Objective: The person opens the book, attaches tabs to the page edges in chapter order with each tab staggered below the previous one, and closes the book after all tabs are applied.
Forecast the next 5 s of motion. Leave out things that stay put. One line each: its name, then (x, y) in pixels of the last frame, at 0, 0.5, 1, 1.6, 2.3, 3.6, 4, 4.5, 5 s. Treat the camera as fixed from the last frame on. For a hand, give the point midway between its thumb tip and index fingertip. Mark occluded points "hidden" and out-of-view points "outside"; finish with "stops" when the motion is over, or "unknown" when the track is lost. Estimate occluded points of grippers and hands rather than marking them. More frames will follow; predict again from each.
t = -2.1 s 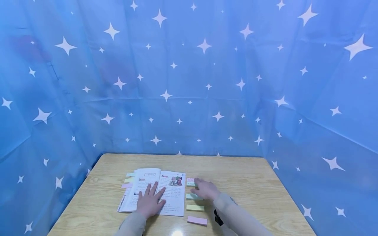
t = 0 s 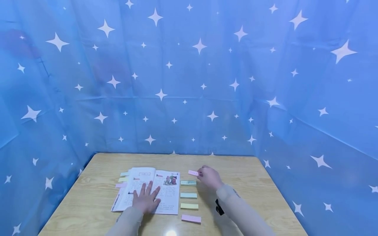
pink sticky note pad: (195, 173) (186, 175) (179, 176) (180, 176) (178, 178) (182, 191) (193, 223) (193, 229) (192, 229)
pink sticky tab with writing: hidden hidden hidden (181, 175) (179, 176) (182, 169) (188, 170) (187, 174) (185, 179)
left hand: (164, 194) (165, 187) (181, 177) (180, 179) (180, 180) (183, 193) (194, 221) (193, 231) (193, 221)
right hand: (202, 176) (193, 176) (187, 178) (190, 177) (189, 175) (194, 169) (199, 170) (199, 174) (196, 180)

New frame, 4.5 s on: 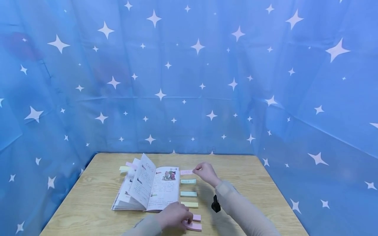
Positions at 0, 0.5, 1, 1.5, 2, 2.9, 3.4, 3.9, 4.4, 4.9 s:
pink sticky tab with writing: (187, 172) (185, 178) (182, 186) (182, 189) stops
left hand: (192, 228) (193, 218) (177, 191) (179, 194) (179, 196) (180, 199) (180, 199) (178, 198) (178, 197) (179, 195)
right hand: (198, 172) (195, 178) (194, 187) (192, 190) (191, 192) (191, 193) (192, 193) (191, 195) (179, 215) (179, 218)

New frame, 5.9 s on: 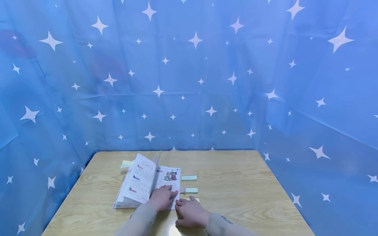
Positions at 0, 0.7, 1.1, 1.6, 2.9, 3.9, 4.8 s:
left hand: (181, 196) (171, 203) (172, 201) (172, 199) (169, 195) (163, 184) (151, 182)
right hand: (180, 216) (181, 217) (184, 216) (187, 215) (183, 211) (178, 213) (178, 214)

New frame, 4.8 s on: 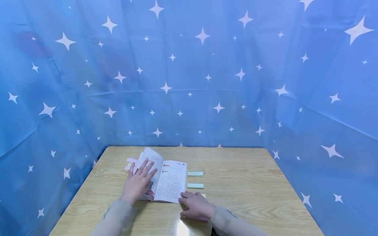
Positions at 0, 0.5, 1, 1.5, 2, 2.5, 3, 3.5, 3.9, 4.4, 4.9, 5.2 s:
right hand: (184, 209) (183, 209) (184, 212) (173, 203) (167, 199) (167, 197) (160, 187) (161, 187) (164, 188) (162, 184) (163, 179) (163, 176)

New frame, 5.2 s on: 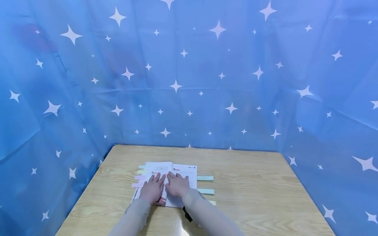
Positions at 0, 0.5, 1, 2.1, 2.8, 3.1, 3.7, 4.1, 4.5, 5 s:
right hand: (171, 179) (171, 173) (172, 169) (170, 202) (168, 212) (167, 213) unknown

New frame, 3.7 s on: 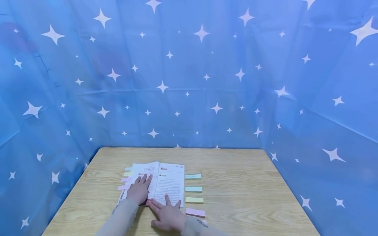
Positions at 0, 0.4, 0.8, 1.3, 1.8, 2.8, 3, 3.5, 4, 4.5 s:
pink sticky note pad: hidden hidden (193, 222) (192, 223) (192, 217) (191, 199) (192, 198) (195, 200) stops
pink sticky note pad: (196, 212) (196, 212) (194, 212) (192, 212) (191, 211) (190, 195) (191, 194) (195, 195) stops
yellow sticky note pad: (194, 200) (194, 200) (194, 200) (194, 200) hidden hidden hidden (192, 189) stops
left hand: (153, 185) (152, 181) (157, 178) (162, 177) (162, 178) (164, 182) (164, 182) (164, 181) (172, 178) (185, 175)

